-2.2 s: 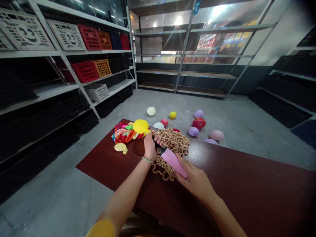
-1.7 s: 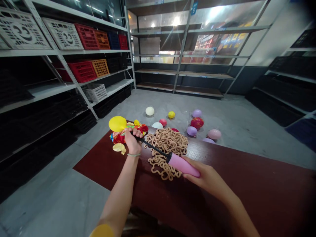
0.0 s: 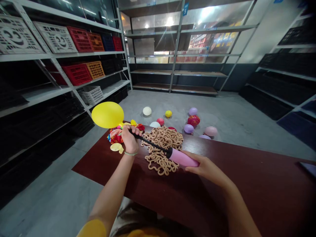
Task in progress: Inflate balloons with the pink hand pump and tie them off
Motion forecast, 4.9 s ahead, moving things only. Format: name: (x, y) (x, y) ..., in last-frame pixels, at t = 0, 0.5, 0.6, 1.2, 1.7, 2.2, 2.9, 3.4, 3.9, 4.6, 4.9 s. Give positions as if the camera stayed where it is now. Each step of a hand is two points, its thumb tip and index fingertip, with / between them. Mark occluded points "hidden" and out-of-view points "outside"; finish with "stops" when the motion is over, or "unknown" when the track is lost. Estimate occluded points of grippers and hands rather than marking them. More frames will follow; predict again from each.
yellow balloon: (108, 115) (129, 120) (133, 120) (109, 113) (133, 119) (116, 112) (112, 97) (139, 117) (110, 113) (135, 125) (107, 114)
pink hand pump: (179, 157) (169, 156) (168, 156) (174, 154) (167, 155) (168, 156) (168, 154) (170, 154) (187, 160) (176, 160) (186, 161)
left hand: (128, 123)/(130, 128) (148, 131)/(150, 137) (147, 131)/(149, 137) (133, 118)/(134, 123) (142, 125)/(143, 130) (136, 119)/(137, 124) (133, 109)/(133, 113) (151, 125)/(151, 129) (137, 122)/(137, 126) (146, 130)/(148, 136) (131, 119)/(133, 125)
right hand: (185, 168)/(180, 150) (173, 164)/(172, 150) (173, 166)/(171, 151) (178, 163)/(177, 149) (173, 165)/(172, 150) (171, 165)/(171, 151) (171, 164)/(171, 150) (173, 162)/(173, 150) (191, 167)/(184, 156) (182, 168)/(176, 157) (190, 167)/(183, 160)

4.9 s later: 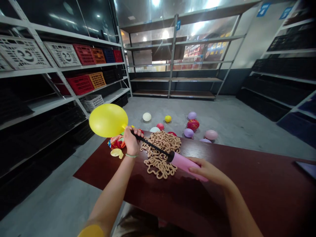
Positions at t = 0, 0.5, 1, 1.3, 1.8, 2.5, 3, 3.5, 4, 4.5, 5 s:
yellow balloon: (109, 120) (134, 133) (94, 122) (103, 128) (138, 125) (125, 130) (98, 120) (126, 134) (102, 123) (128, 128) (130, 124)
pink hand pump: (182, 163) (171, 161) (173, 163) (171, 163) (169, 161) (169, 161) (171, 162) (169, 160) (178, 159) (167, 160) (180, 164)
left hand: (130, 125)/(132, 130) (148, 137)/(150, 142) (124, 126)/(126, 130) (130, 130)/(131, 134) (142, 134)/(146, 139) (145, 136)/(147, 141) (128, 129)/(130, 134) (145, 137)/(147, 142) (130, 126)/(132, 131) (145, 137)/(147, 142) (146, 134)/(147, 139)
right hand: (187, 168)/(181, 163) (175, 169)/(171, 160) (179, 171)/(174, 160) (176, 172)/(172, 160) (175, 170)/(171, 157) (174, 170)/(171, 158) (177, 171)/(174, 163) (174, 170)/(172, 157) (184, 168)/(179, 157) (171, 169)/(170, 157) (185, 170)/(182, 167)

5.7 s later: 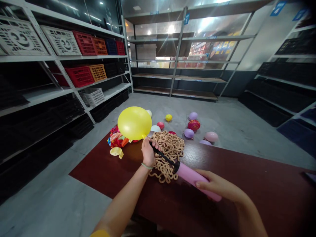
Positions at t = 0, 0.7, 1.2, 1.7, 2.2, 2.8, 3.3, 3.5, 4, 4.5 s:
yellow balloon: (135, 123) (136, 123) (134, 123) (133, 123) (135, 124) (118, 116) (126, 111) (138, 120) (159, 114) (209, 126)
pink hand pump: (189, 174) (171, 166) (188, 174) (190, 177) (173, 168) (186, 156) (165, 148) (164, 149) (180, 166) (180, 166)
left hand: (149, 136)/(151, 141) (151, 137)/(153, 143) (149, 136)/(151, 142) (147, 137)/(148, 142) (153, 139)/(154, 144) (134, 123)/(136, 130) (130, 140)/(130, 148) (136, 143)/(135, 151) (157, 146)/(154, 159) (181, 155)/(175, 165)
right hand: (195, 184)/(188, 178) (175, 176)/(174, 169) (194, 184)/(188, 178) (195, 184)/(189, 179) (177, 176)/(173, 169) (190, 166)/(186, 152) (173, 155)/(169, 145) (172, 158)/(169, 146) (180, 152)/(175, 141) (188, 150)/(179, 146)

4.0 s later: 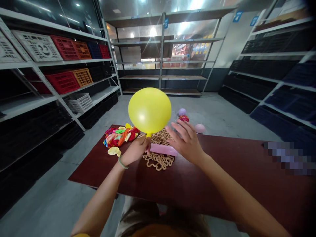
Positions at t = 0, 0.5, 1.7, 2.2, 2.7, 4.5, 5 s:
yellow balloon: (150, 111) (189, 115) (201, 120) (196, 123) (196, 123) (148, 142) (157, 134)
left hand: (151, 137)/(149, 149) (171, 141)/(167, 150) (169, 144)/(168, 145) (168, 147)/(164, 143) (169, 146)/(165, 145) (129, 130)/(129, 131) (135, 126)/(134, 127)
right hand: (170, 139)/(165, 129) (176, 136)/(169, 134) (175, 140)/(171, 139) stops

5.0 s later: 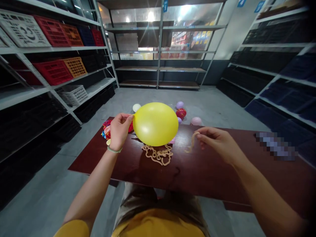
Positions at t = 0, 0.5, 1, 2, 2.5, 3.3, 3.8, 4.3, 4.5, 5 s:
yellow balloon: (156, 124) (169, 143) (173, 145) (174, 136) (172, 109) (144, 91) (155, 93) (168, 109) (177, 147) (172, 140)
short piece of tan string: (192, 142) (173, 101) (155, 120) (156, 122) (161, 124) (157, 121) (165, 122) (157, 126) (160, 118) (166, 127)
left hand: (133, 116)/(132, 117) (151, 122)/(150, 123) (152, 125)/(152, 127) (155, 125)/(153, 127) (155, 121)/(154, 122) (149, 121)/(148, 119) (152, 125)/(151, 122) (156, 122)/(152, 125) (156, 123)/(152, 125) (158, 133)/(161, 131)
right hand: (196, 136)/(194, 135) (174, 81)/(174, 83) (160, 115)/(159, 120) (167, 119)/(161, 120) (163, 134)/(163, 131) (157, 129)/(159, 127) (150, 128)/(153, 127) (160, 134)/(161, 137) (168, 119)/(169, 126) (176, 122)/(169, 123)

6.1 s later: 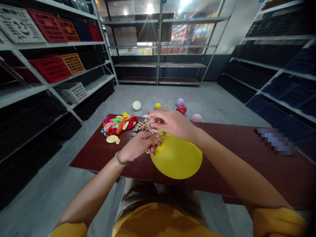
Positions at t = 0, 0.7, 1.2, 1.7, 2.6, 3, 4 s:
yellow balloon: (176, 155) (169, 145) (173, 139) (170, 137) (166, 126) (164, 128) (172, 113)
short piece of tan string: (152, 129) (147, 129) (150, 129) (148, 125) (143, 132) (144, 129) (149, 126)
left hand: (161, 134)/(159, 146) (156, 130)/(156, 137) (161, 133)/(157, 133) (157, 127)/(155, 129) (151, 131)/(151, 132) (152, 129)/(152, 132) (157, 125)/(154, 128)
right hand: (154, 123)/(151, 119) (161, 135)/(164, 138) (162, 128)/(160, 130) (162, 128)/(163, 131) (155, 130)/(155, 131) (161, 126)/(161, 131) (179, 128)/(183, 114)

